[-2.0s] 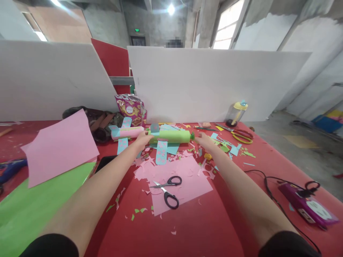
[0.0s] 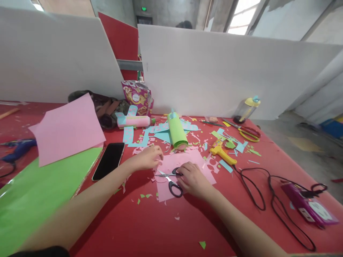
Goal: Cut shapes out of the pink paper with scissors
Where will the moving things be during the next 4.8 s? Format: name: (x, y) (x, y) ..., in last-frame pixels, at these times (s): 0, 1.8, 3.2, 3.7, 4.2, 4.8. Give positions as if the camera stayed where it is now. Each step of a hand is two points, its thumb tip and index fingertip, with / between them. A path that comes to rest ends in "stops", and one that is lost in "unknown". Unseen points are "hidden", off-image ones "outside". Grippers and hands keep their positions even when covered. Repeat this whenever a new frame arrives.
black-handled scissors: (170, 178) hidden (205, 155) (199, 155) stops
large pink paper sheet with cut edge: (182, 172) (182, 172) (194, 182) stops
left hand: (160, 161)/(163, 161) (154, 166)/(156, 165) (169, 192)/(177, 180) (161, 181)/(168, 180) (161, 182)/(168, 180) (162, 182)/(168, 176)

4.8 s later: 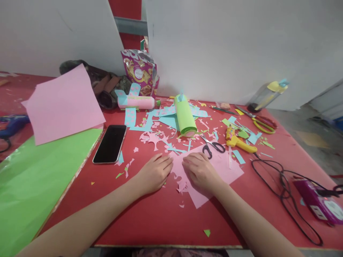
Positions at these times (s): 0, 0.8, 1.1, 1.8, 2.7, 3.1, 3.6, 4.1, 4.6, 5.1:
black-handled scissors: (210, 145) (210, 145) (210, 145) (209, 148) (211, 149) (213, 148) (219, 148) (195, 166) (196, 158) (199, 158)
small pink paper piece: (175, 163) (175, 163) (176, 165) (169, 175) (168, 163) (162, 149) (166, 138) (172, 137) (181, 147) (186, 151)
left hand: (167, 170)/(174, 164) (168, 170)/(174, 165) (170, 170)/(174, 166) (168, 170)/(169, 162) (163, 154)/(163, 156) (158, 144)/(156, 143) (162, 135)/(161, 135) (168, 133)/(167, 132) (175, 142)/(174, 141) (180, 146)/(177, 147)
right hand: (188, 166)/(182, 168) (189, 160)/(186, 163) (188, 160)/(186, 163) (212, 151)/(208, 149) (217, 155)/(213, 150) (219, 153)/(215, 151) (217, 154)/(220, 151) (192, 180)/(196, 170) (191, 163)/(192, 161) (194, 163)/(191, 160)

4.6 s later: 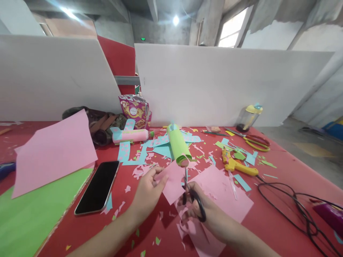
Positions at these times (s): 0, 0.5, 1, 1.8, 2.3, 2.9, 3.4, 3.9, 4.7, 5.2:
black-handled scissors: (189, 193) (193, 193) (190, 194) (195, 191) (191, 190) (186, 191) (185, 194) (191, 187) (193, 187) (198, 187)
small pink paper piece: (172, 181) (176, 186) (174, 186) (158, 184) (158, 184) (159, 185) (166, 191) (173, 201) (178, 204) (179, 191)
left hand: (168, 174)/(167, 173) (173, 179)/(170, 180) (169, 179)/(167, 178) (158, 175)/(159, 176) (156, 178)/(160, 175) (155, 180)/(159, 179) (159, 186)/(163, 184) (169, 196)/(172, 193) (175, 200)/(177, 201) (176, 193)/(177, 190)
right hand: (186, 200)/(188, 196) (189, 200)/(187, 195) (192, 203)/(190, 201) (189, 201)/(198, 192) (195, 199)/(196, 189) (192, 200)/(188, 189) (192, 203)/(186, 190) (191, 197)/(195, 183) (190, 195)/(196, 183) (189, 196)/(201, 182)

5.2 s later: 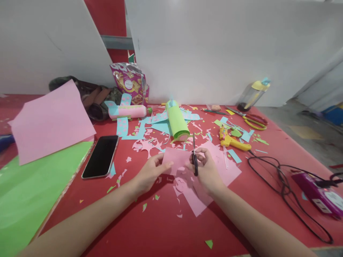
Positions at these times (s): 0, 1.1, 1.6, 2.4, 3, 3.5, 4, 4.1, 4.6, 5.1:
black-handled scissors: (195, 157) (193, 160) (192, 162) (192, 164) (193, 164) (182, 172) (182, 176) stops
small pink paper piece: (176, 161) (170, 158) (175, 159) (178, 160) (179, 159) (161, 138) (171, 147) (171, 147) (170, 147) (172, 145)
left hand: (174, 162)/(175, 160) (180, 164)/(179, 175) (179, 167)/(178, 170) (179, 168)/(176, 171) (179, 168)/(177, 177) (165, 147)/(162, 155) (174, 157)/(171, 167) (173, 157)/(171, 167) (174, 157)/(170, 168) (173, 156)/(167, 164)
right hand: (186, 165)/(197, 154) (183, 166)/(195, 160) (180, 169)/(194, 162) (179, 170)/(194, 162) (181, 169)/(195, 162) (178, 177)/(183, 173) (179, 179)/(183, 176) (179, 179)/(183, 177) (176, 179)/(183, 177) (175, 180)/(184, 177)

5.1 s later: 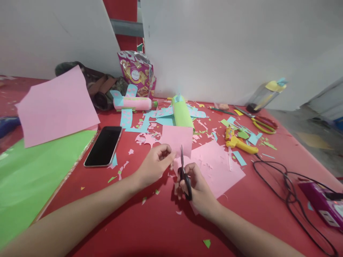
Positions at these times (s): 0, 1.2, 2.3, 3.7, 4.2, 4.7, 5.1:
black-handled scissors: (183, 173) (180, 178) (175, 190) (201, 163) (198, 164) (196, 164) (199, 161)
small pink paper piece: (177, 141) (179, 148) (166, 166) hidden hidden hidden hidden
left hand: (177, 153)/(171, 160) (167, 160)/(157, 165) (154, 175)/(144, 178) (187, 168)/(180, 178) (186, 178)/(183, 186) (183, 171)/(178, 180) (185, 167)/(181, 177)
right hand: (178, 177)/(187, 175) (184, 189)/(186, 180) (173, 203)/(183, 187) (187, 169)/(200, 165) (185, 172)/(198, 165) (183, 172)/(197, 163) (185, 169)/(200, 162)

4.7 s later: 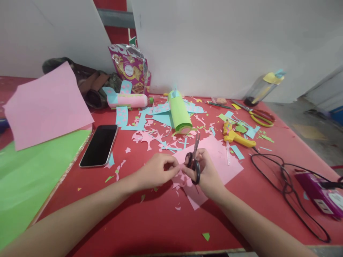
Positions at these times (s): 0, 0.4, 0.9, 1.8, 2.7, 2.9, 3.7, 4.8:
black-handled scissors: (193, 160) (196, 157) (194, 162) (190, 164) (187, 164) stops
tiny pink paper cutout: (181, 168) (182, 164) (182, 171) (182, 138) (181, 149) stops
left hand: (181, 168)/(176, 176) (183, 164)/(179, 174) (181, 172)/(178, 182) (179, 137)/(172, 147) (179, 146)/(173, 157) stops
right hand: (181, 169)/(195, 159) (183, 166)/(198, 158) (181, 170)/(195, 161) (193, 177)/(189, 164) (192, 177)/(186, 167) (193, 174)/(187, 168) stops

